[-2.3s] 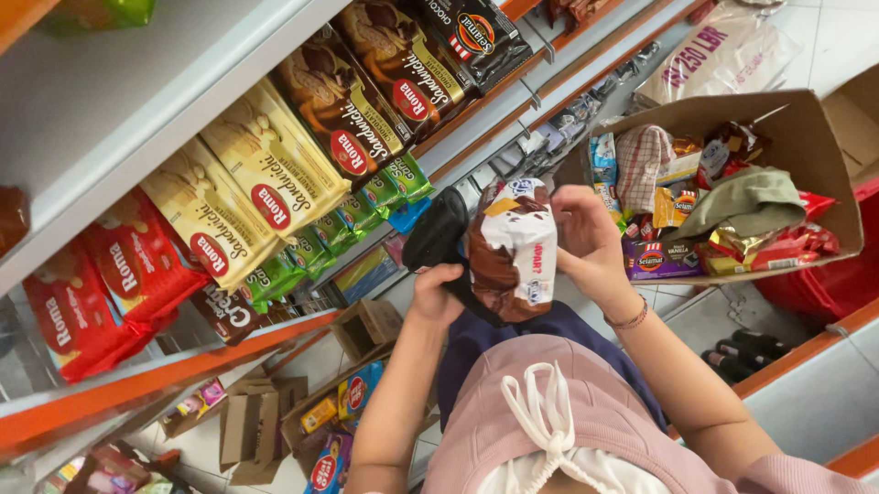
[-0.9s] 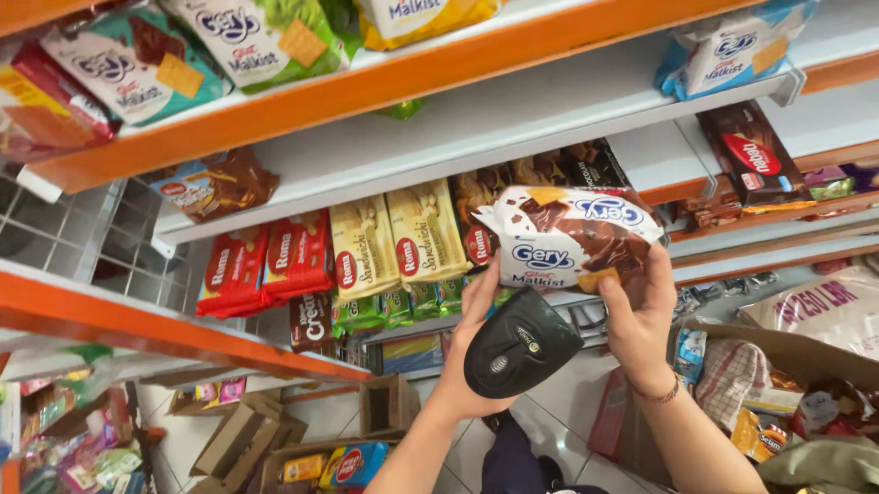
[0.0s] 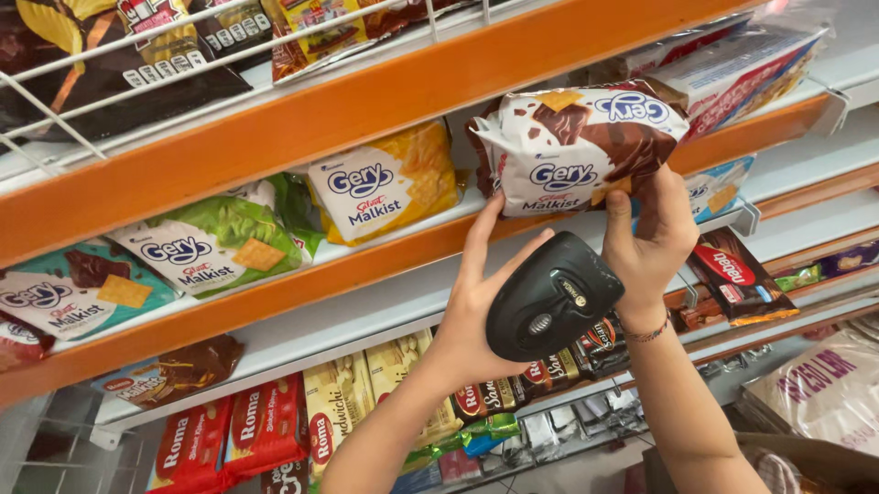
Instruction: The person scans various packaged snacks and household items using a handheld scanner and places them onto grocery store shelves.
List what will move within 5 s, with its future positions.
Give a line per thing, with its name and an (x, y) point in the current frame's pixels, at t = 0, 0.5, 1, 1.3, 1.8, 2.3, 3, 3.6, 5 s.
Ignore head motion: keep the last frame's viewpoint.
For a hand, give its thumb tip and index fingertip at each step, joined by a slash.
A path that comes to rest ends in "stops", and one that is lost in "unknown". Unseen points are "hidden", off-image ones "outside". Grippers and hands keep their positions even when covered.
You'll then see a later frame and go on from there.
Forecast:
black handheld barcode scanner: (552, 296) (543, 275) (534, 259) (540, 298) outside outside outside outside outside
brown and white Gery Malkist pack: (577, 147) (552, 135) (540, 134) (534, 136) hidden hidden hidden hidden hidden
left hand: (550, 346)/(550, 238) (533, 325)/(528, 222) (526, 308)/(517, 219) (553, 322)/(539, 261) outside/(731, 493) outside outside/(731, 473) outside/(760, 493) outside
right hand: (615, 188)/(642, 159) (604, 161)/(633, 130) (598, 151)/(622, 116) (630, 198)/(653, 169) (787, 469)/(797, 445) outside outside outside outside

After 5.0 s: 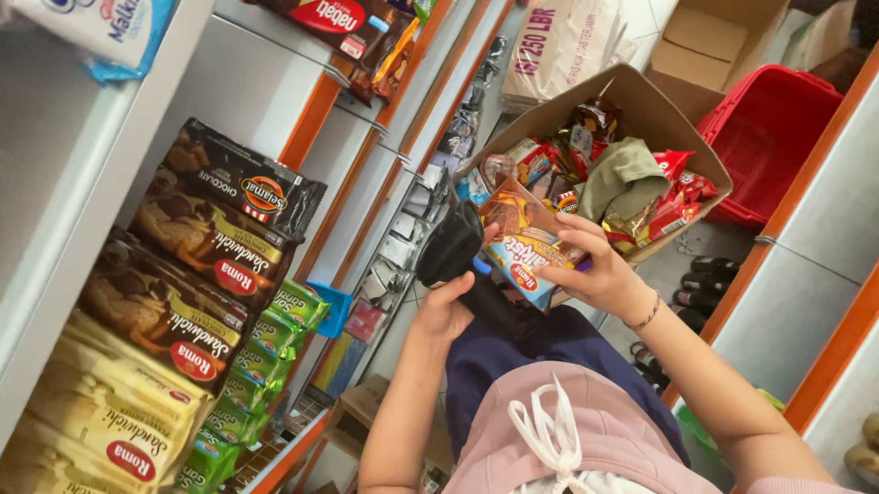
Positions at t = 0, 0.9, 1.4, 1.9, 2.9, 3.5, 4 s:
black handheld barcode scanner: (449, 244) (328, 400) outside outside outside outside (238, 446)
brown and blue Roma Malkist pack: (526, 243) (362, 307) outside outside outside outside outside
left hand: (470, 276)/(484, 229) (361, 422)/(332, 379) outside outside outside outside (263, 465)/(245, 446)
right hand: (558, 276)/(541, 270) (382, 303)/(369, 259) outside/(113, 493) outside outside outside (269, 401)/(246, 384)

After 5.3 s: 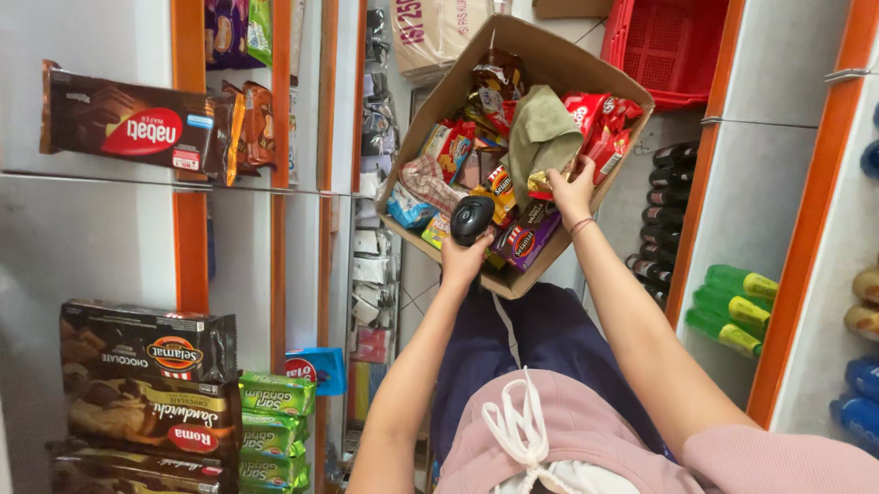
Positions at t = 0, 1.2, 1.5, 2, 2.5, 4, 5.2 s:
black handheld barcode scanner: (471, 220) (442, 181) (439, 182) (433, 185) (452, 193) (394, 391) outside
red and blue Roma Malkist pack: (448, 145) (448, 145) (444, 149) (451, 153) (482, 144) (442, 361) outside
red and gold snack pack: (566, 173) (457, 201) stops
left hand: (492, 236)/(489, 231) (453, 200)/(450, 198) (450, 201)/(446, 199) (447, 205)/(445, 207) (466, 210)/(454, 194) (435, 397)/(411, 360) outside
right hand: (550, 166)/(580, 149) (456, 130)/(471, 116) (441, 135)/(469, 128) (443, 146)/(457, 146) (502, 166)/(511, 137) (484, 376)/(494, 323) outside

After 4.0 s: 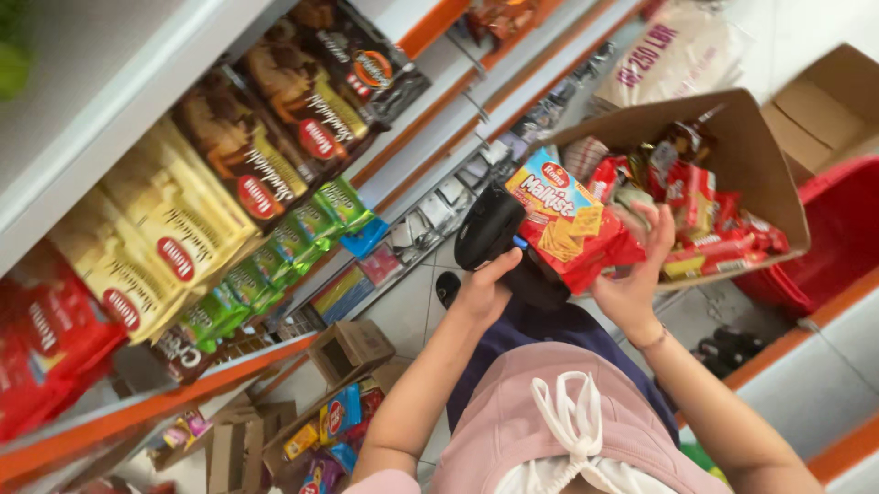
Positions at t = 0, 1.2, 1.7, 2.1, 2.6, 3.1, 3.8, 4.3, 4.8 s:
black handheld barcode scanner: (490, 229) (49, 339) outside outside outside outside (125, 322) (471, 256) (593, 222)
red and blue Roma Malkist pack: (571, 221) (2, 236) outside outside outside outside outside outside hidden
left hand: (519, 256)/(521, 220) (87, 339)/(21, 312) (40, 296)/outside (44, 297)/outside (35, 301)/outside (17, 303)/outside (148, 338)/(113, 297) (474, 284)/(467, 255) (596, 243)/(592, 227)
right hand: (582, 265)/(646, 219) (78, 254)/(33, 205) (18, 212)/outside outside outside outside (71, 239)/(32, 173) (508, 229)/(524, 202) (618, 242)/(655, 223)

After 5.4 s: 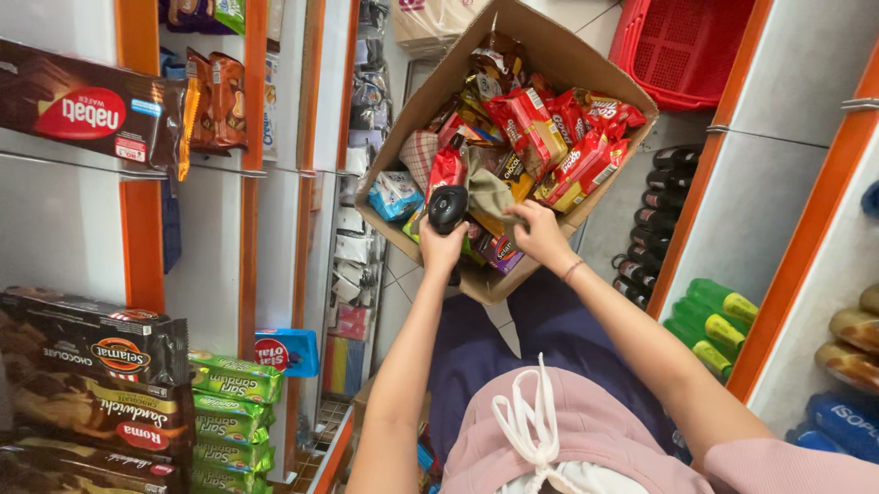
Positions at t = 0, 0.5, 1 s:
black handheld barcode scanner: (446, 209) (429, 197) (449, 131)
left hand: (465, 222)/(436, 212) (448, 214)/(441, 212) (462, 148)/(447, 141)
right hand: (521, 223)/(507, 212) (552, 226)/(548, 215) (492, 87)/(513, 44)

